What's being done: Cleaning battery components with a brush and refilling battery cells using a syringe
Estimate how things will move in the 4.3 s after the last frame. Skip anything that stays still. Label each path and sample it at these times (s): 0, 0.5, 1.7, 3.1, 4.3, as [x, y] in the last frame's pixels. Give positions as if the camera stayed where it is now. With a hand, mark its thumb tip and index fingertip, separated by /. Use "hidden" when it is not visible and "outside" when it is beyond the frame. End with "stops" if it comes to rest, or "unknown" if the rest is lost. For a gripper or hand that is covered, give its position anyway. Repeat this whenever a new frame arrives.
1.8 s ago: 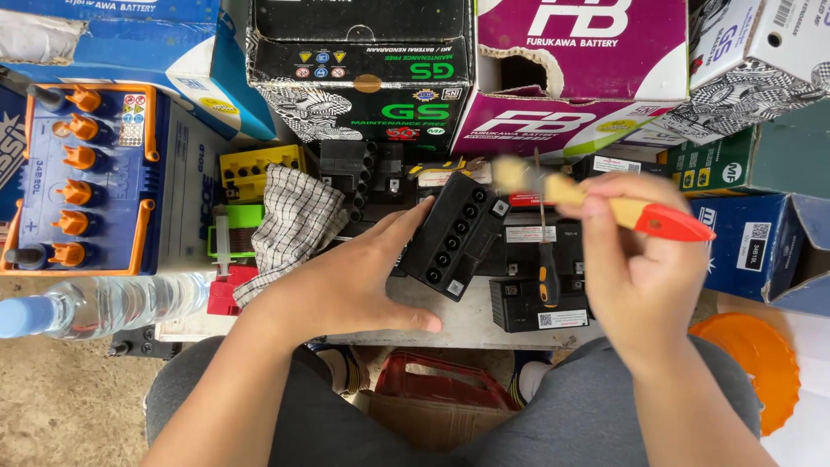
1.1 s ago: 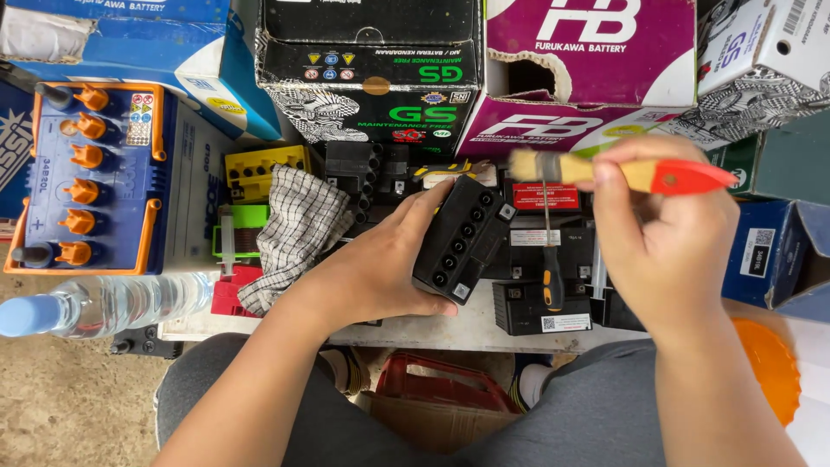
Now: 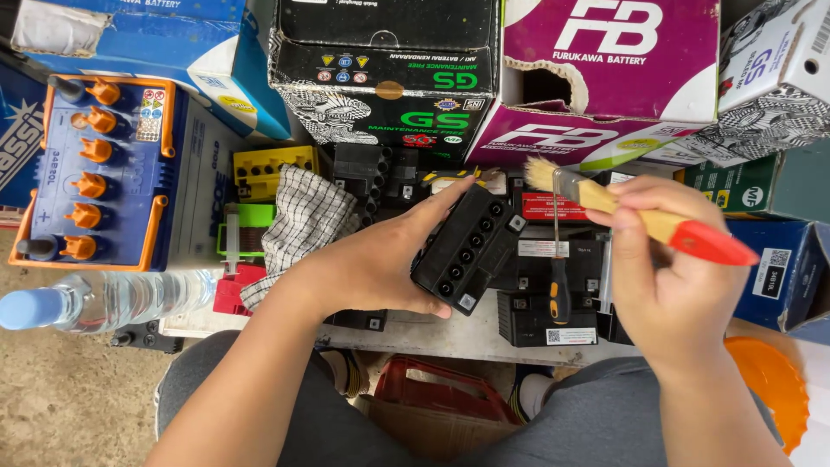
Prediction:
small black battery with six open cells: [467, 248] [467, 248] [468, 249] [478, 247] [491, 256]
wooden paintbrush with red handle tip: [633, 213] [603, 222] [646, 214] [618, 222] [626, 273]
left hand: [446, 323]/[473, 171] [446, 321]/[473, 174] [449, 322]/[471, 175] [481, 312]/[445, 209] [456, 310]/[482, 223]
right hand: [624, 211]/[630, 200] [594, 225]/[597, 209] [642, 209]/[641, 202] [612, 223]/[612, 207] [617, 264]/[615, 259]

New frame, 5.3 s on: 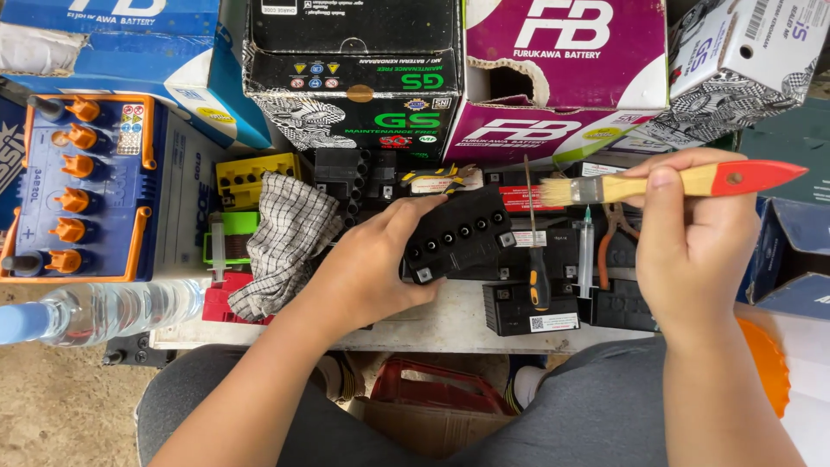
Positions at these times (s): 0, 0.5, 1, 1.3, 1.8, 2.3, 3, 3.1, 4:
wooden paintbrush with red handle tip: [668, 184] [613, 225] [633, 215] [593, 223] [491, 320] [473, 332] [516, 287] [502, 287] [500, 227]
left hand: [435, 285]/[442, 201] [433, 285]/[442, 192] [433, 287]/[442, 192] [424, 298]/[440, 190] [423, 296]/[442, 181] [416, 297]/[439, 187] [391, 285]/[412, 176] [382, 281]/[409, 189] [360, 245]/[398, 196]
right hand: [667, 169]/[664, 170] [609, 213]/[594, 216] [622, 203]/[610, 206] [586, 219]/[576, 218] [482, 325]/[477, 315] [462, 337]/[460, 326] [509, 295]/[503, 284] [500, 300]/[490, 287] [490, 236]/[482, 192]

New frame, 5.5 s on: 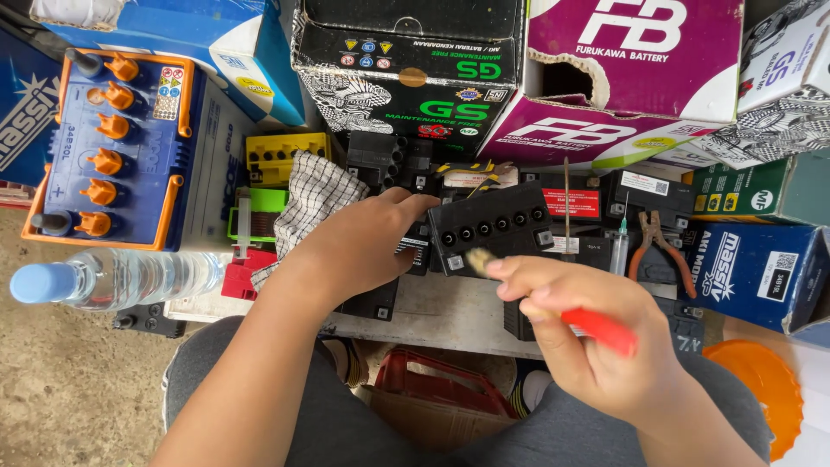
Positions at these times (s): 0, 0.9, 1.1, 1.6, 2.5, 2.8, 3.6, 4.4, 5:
small black battery with six open cells: [490, 228] [490, 228] [490, 228] [490, 228] [509, 234] [515, 233] [514, 241] [501, 215] [476, 212]
wooden paintbrush with red handle tip: [547, 301] [514, 299] [541, 285] [710, 218] [672, 216] [673, 205] [690, 200] [672, 204] [654, 214]
left hand: [403, 259]/[435, 201] [412, 265]/[438, 193] [405, 264]/[437, 194] [482, 212]/[486, 166] [517, 283]/[523, 176] [510, 268]/[526, 175] [510, 291]/[503, 195] [492, 231]/[472, 152] [431, 182]/[491, 186]
right hand: [537, 311]/[541, 296] [510, 313]/[506, 304] [531, 293]/[528, 289] [721, 209]/[753, 198] [656, 206]/[677, 183] [663, 192]/[684, 170] [714, 181]/[727, 160] [672, 188]/[686, 168] [673, 203]/[680, 189]

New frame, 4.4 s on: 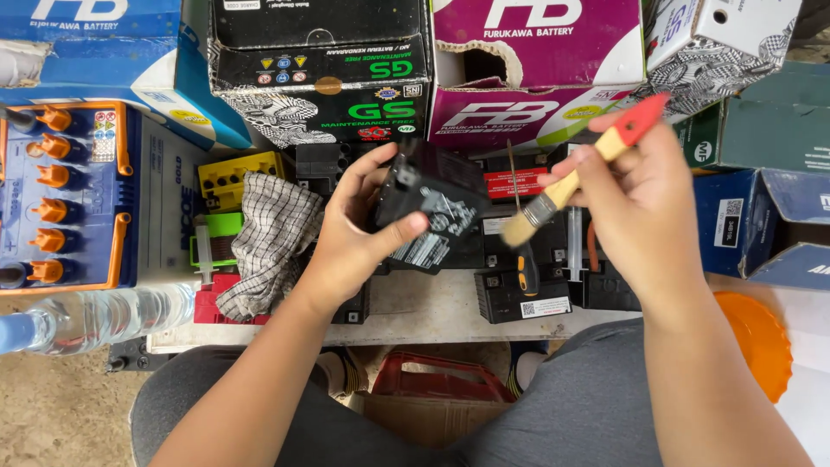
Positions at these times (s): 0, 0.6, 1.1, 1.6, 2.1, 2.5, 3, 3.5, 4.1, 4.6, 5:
small black battery with six open cells: [431, 205] [408, 206] [415, 212] [420, 205] [420, 191] [427, 193] [431, 213] [440, 230] [426, 231] stops
wooden paintbrush with red handle tip: [584, 170] [550, 183] [550, 195] [549, 209] [574, 184] [636, 139] [619, 147] [566, 207] [543, 232] [539, 223] [539, 223]
left hand: [422, 221]/[395, 149] [354, 183]/[423, 179] [360, 187]/[432, 189] [372, 184]/[428, 194] [375, 168]/[414, 173] [406, 185]/[387, 125] [444, 255]/[433, 160] [450, 262]/[453, 180] [446, 281]/[423, 150] [305, 162]/[316, 136] [316, 178]/[325, 154]
right hand: [580, 154]/[589, 133] [563, 169]/[566, 155] [566, 178]/[565, 153] [561, 191]/[557, 173] [592, 159]/[593, 143] [643, 118]/[669, 113] [616, 139]/[612, 132] [563, 225]/[559, 208] [550, 289]/[537, 241] [539, 282]/[531, 241] [537, 239]/[529, 210]

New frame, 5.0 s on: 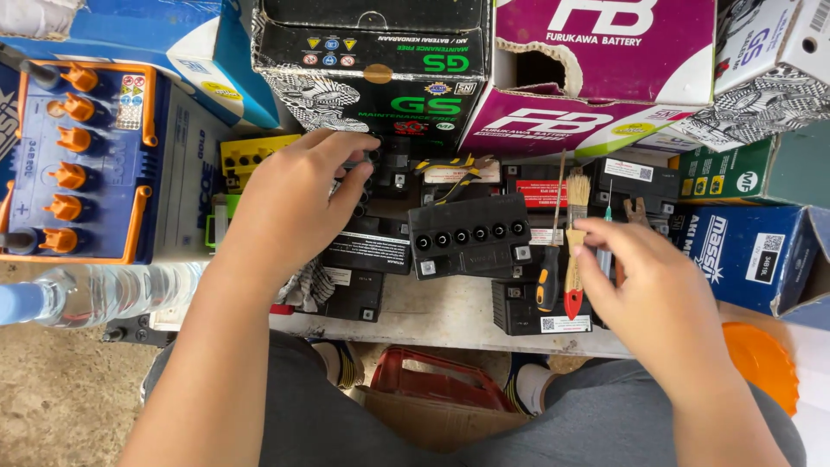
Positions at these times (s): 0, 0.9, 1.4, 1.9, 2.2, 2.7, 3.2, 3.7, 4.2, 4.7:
clear plastic syringe without needle: [219, 223] hidden hidden [219, 205] [329, 237] [721, 448] outside [817, 443] [777, 415] [743, 393]
left hand: [362, 169]/[374, 143] [241, 202]/[248, 173] [210, 262]/[242, 208] [215, 234]/[227, 184] [328, 250]/[348, 202] outside/[757, 442] outside [744, 432]/[747, 434] [722, 413]/[730, 416] [695, 397]/[702, 390]
right hand: [583, 255]/[577, 224] [568, 234]/[597, 199] [432, 296]/[434, 247] [450, 290]/[455, 245] [518, 276]/[533, 244] [672, 432]/[687, 412] [760, 466]/outside [766, 441]/[805, 431] [736, 410]/[752, 401] [713, 398]/[725, 386]

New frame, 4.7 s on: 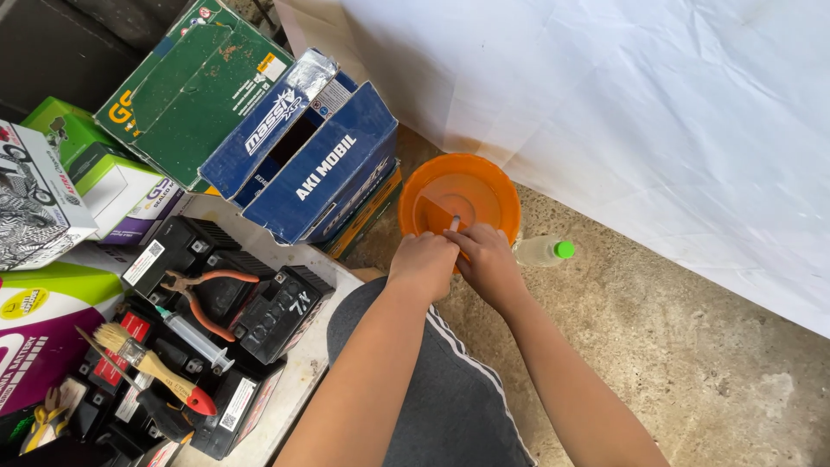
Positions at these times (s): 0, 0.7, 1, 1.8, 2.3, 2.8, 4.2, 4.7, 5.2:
clear plastic syringe without needle: [451, 231] [451, 230] [449, 230] [449, 236] [449, 233] [449, 231] outside outside outside
left hand: [438, 271]/[446, 252] [443, 271]/[445, 266] [441, 268]/[444, 262] [444, 268]/[444, 273] [442, 270]/[441, 279] [439, 278]/[438, 281] outside outside outside
right hand: [454, 250]/[447, 235] [456, 250]/[448, 237] [456, 251]/[450, 239] [459, 239]/[451, 228] [458, 238]/[454, 226] [453, 237]/[450, 226] outside outside outside

